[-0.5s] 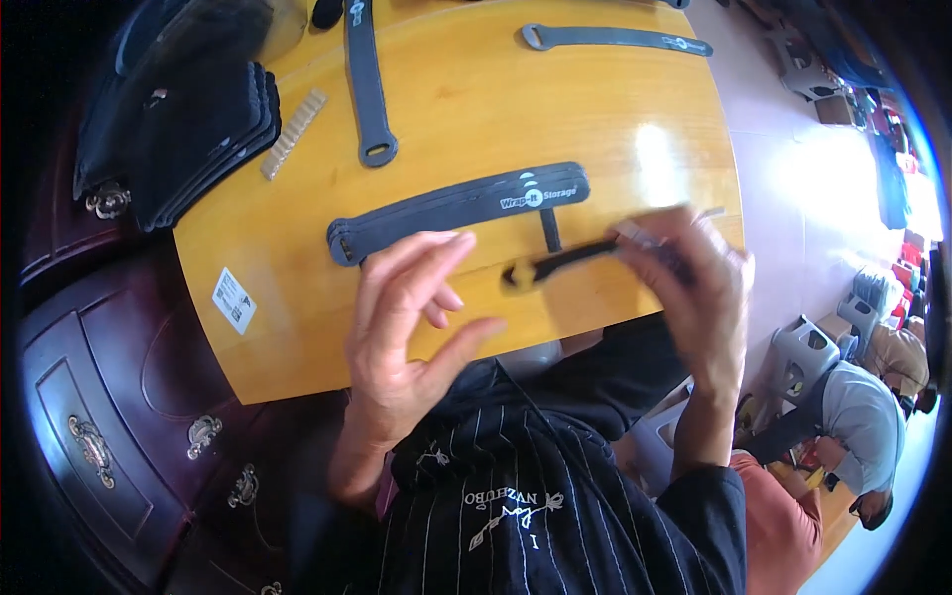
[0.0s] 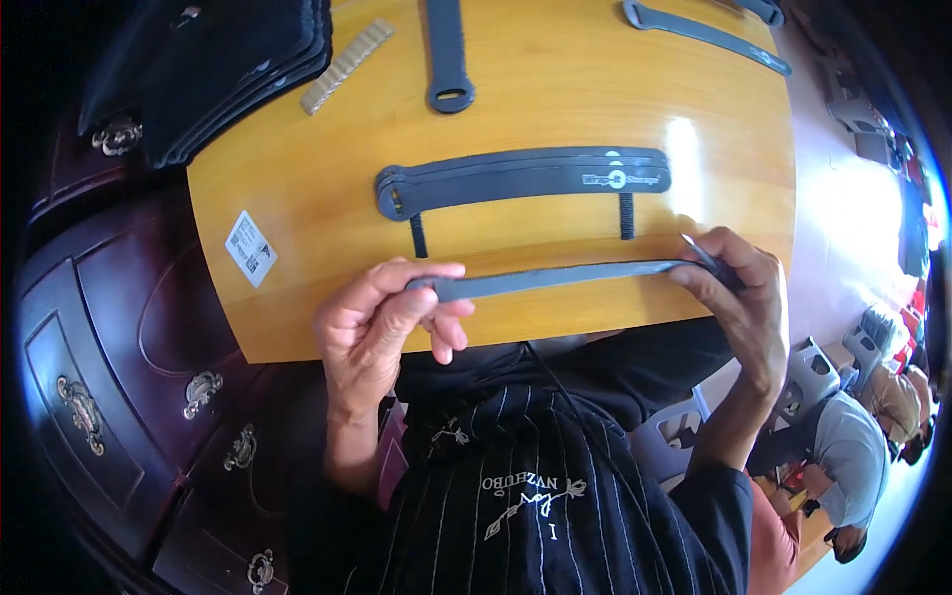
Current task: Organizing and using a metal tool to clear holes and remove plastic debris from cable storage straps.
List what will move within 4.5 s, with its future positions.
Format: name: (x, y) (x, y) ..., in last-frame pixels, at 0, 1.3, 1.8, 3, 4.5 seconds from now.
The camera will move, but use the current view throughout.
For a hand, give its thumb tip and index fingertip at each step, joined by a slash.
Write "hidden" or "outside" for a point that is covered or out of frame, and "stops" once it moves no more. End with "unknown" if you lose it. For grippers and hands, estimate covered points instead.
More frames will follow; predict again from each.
gray cable storage strap: (562, 274) (523, 204) (539, 200) (532, 197) (538, 189)
small metal tool with dark handle: (711, 263) (732, 207) (742, 214) (705, 197) (586, 174)
left hand: (423, 291)/(447, 270) (403, 212)/(381, 203) (412, 211)/(395, 200) (393, 215)/(370, 208) (460, 192)/(451, 176)
right hand: (670, 275)/(685, 260) (692, 209)/(699, 217) (695, 210)/(707, 221) (663, 194)/(685, 215) (573, 177)/(599, 169)

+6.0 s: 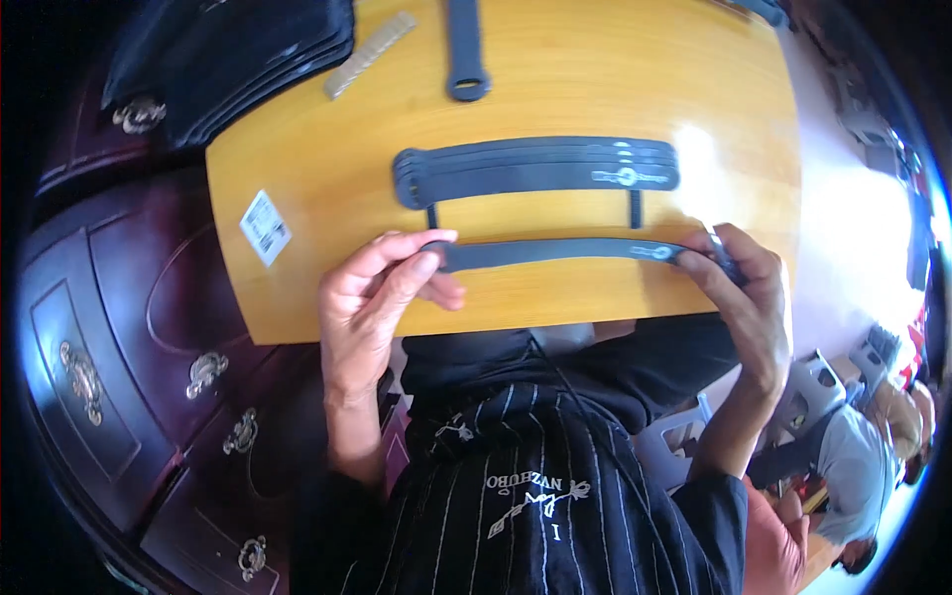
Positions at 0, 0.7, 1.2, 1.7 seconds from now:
gray cable storage strap: (559, 248) (550, 206) (551, 200) (555, 197)
small metal tool with dark handle: (723, 256) (730, 211) (739, 209) (751, 207)
left hand: (433, 261)/(442, 237) (415, 209)/(400, 200) (418, 202)/(400, 197) (433, 199)/(415, 193)
right hand: (684, 258)/(685, 250) (688, 217)/(702, 225) (693, 211)/(707, 219) (703, 209)/(716, 216)

